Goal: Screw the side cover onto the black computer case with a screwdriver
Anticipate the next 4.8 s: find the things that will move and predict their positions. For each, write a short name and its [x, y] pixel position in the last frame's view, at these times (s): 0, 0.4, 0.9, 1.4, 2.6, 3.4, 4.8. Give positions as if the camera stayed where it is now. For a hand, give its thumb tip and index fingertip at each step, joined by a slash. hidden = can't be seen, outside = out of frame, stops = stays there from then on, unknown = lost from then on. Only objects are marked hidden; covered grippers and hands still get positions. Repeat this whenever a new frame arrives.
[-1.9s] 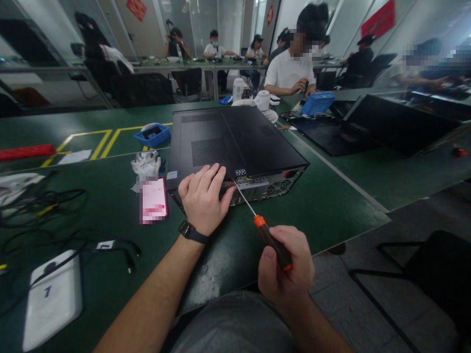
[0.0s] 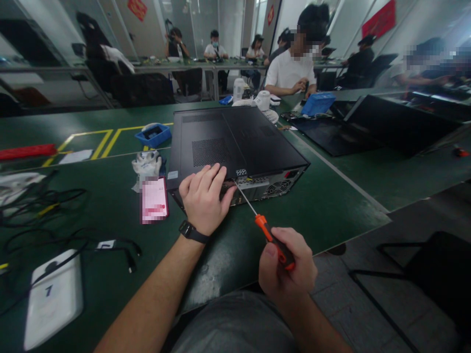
orange and black screwdriver: [261, 223] [261, 223] [261, 222] [261, 223] [276, 214] [261, 225] [256, 228]
right hand: [269, 245]/[274, 231] [267, 247]/[273, 231] [271, 246]/[274, 230] [269, 245]/[273, 234] [264, 235]/[264, 229] [262, 249]/[265, 239] [260, 252]/[261, 241]

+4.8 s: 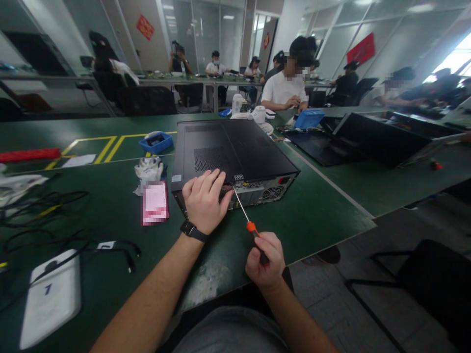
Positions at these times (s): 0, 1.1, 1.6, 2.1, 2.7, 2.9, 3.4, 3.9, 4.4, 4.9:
orange and black screwdriver: [252, 227] [251, 227] [251, 228] [251, 228] [251, 227] [252, 226] [255, 220] [256, 219] [252, 210] [254, 208]
right hand: [255, 250]/[256, 239] [253, 249]/[254, 240] [254, 250]/[255, 240] [254, 249]/[255, 240] [256, 249]/[256, 239] [256, 249]/[259, 238] [262, 245]/[263, 230] [262, 242]/[263, 227] [260, 228]/[257, 216] [262, 227]/[262, 213]

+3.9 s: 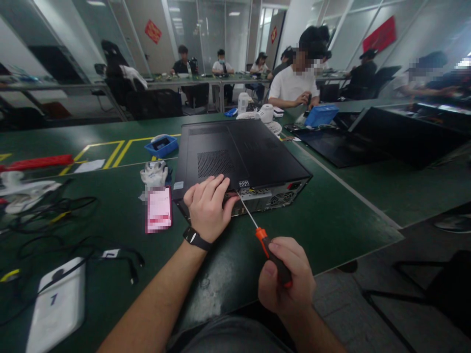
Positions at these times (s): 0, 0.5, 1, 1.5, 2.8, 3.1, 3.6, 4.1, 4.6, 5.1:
orange and black screwdriver: [262, 235] [258, 225] [260, 222] stops
right hand: [269, 262]/[270, 247] [267, 246]/[263, 234] [269, 244]/[269, 231] [271, 246]/[272, 231] [269, 248]/[270, 232] [267, 251]/[270, 231] [269, 252]/[271, 232] [266, 248]/[268, 232] stops

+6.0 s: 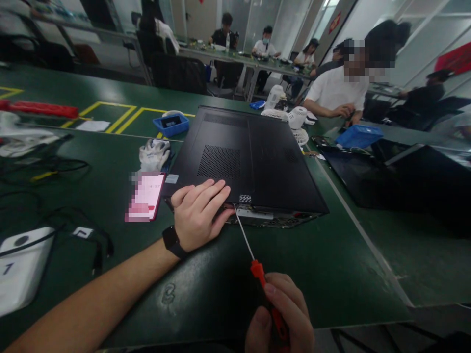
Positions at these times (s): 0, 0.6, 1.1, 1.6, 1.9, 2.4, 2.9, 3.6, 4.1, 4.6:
orange and black screwdriver: [258, 270] [251, 272] [250, 271] [252, 270] [255, 270] [246, 271] stops
right hand: [264, 304]/[271, 289] [254, 303]/[259, 292] [253, 307]/[261, 292] [258, 298]/[266, 289] [265, 299]/[268, 286] [246, 306]/[256, 298] [248, 300]/[255, 293] [245, 306]/[257, 296] [248, 300]/[258, 292] [249, 299]/[261, 290]

